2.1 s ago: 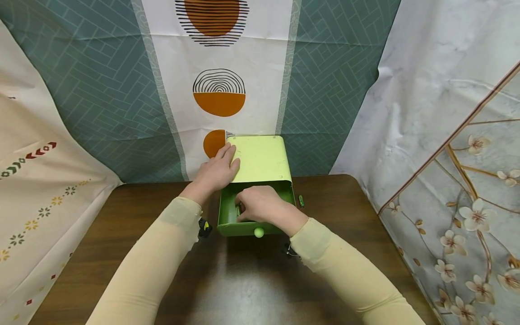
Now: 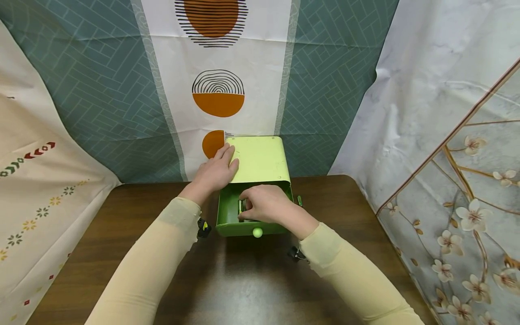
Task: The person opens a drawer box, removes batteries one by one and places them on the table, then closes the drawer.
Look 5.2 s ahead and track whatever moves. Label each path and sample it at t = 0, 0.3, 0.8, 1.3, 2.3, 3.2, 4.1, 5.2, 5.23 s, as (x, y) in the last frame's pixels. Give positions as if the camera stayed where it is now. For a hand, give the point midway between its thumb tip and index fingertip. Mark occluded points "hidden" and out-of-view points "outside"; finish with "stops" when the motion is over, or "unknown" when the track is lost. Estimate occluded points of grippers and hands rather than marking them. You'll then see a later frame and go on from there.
green and gold battery: (241, 208) (242, 206) (246, 202) (257, 197) (284, 190) (306, 199) (312, 216) (310, 225) (310, 225)
right hand: (238, 212) (240, 212) (247, 212) (255, 201) (282, 193) (304, 201) (309, 223) (309, 228) (309, 228)

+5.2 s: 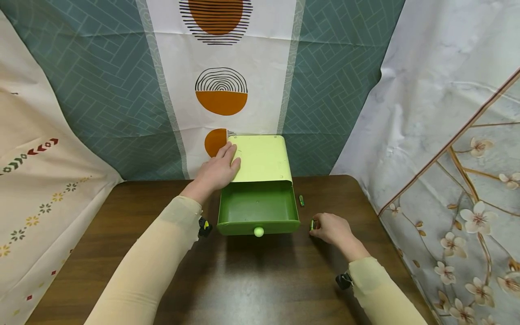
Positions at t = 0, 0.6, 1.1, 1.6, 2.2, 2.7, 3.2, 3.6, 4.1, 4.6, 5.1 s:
green and gold battery: (312, 225) (313, 222) (313, 218) (311, 213) (312, 206) (310, 199) stops
right hand: (311, 228) (310, 229) (311, 224) (310, 218) (308, 210) (306, 201) (305, 198) (305, 198) (305, 199) (308, 198) (309, 196)

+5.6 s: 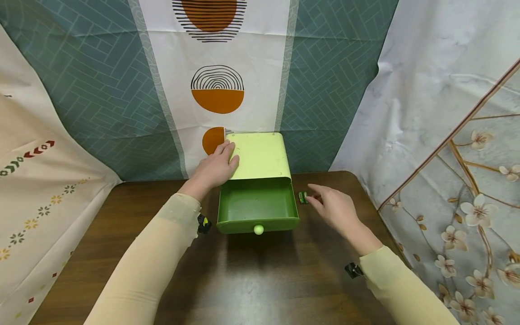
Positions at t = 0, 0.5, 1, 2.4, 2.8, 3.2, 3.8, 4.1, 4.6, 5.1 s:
green drawer with round knob: (258, 208) (258, 208) (258, 208) (258, 208) (258, 208) (257, 207) (258, 203) (257, 199) (257, 194) (256, 188)
right hand: (305, 193) (304, 196) (303, 205) (265, 234) (259, 233) (255, 231) (256, 224) (256, 218) (255, 207) (254, 196)

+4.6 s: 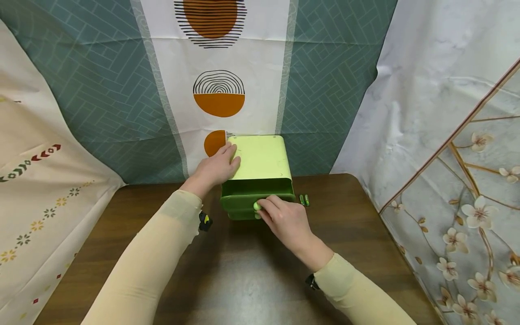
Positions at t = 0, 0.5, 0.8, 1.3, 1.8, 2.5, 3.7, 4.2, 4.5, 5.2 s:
right hand: (255, 209) (255, 198) (254, 195) (254, 191) (254, 192) (256, 199) (258, 210) stops

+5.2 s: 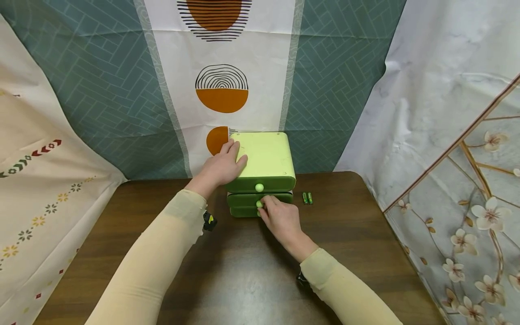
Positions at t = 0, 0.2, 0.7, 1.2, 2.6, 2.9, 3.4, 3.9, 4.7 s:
green drawer with round knob: (260, 200) (260, 201) (260, 203) (261, 205) (261, 209) (261, 210) (261, 212) (262, 214) (262, 218)
right hand: (258, 208) (258, 208) (258, 212) (258, 216) (259, 226) (259, 227) (259, 230) (260, 234) (261, 240)

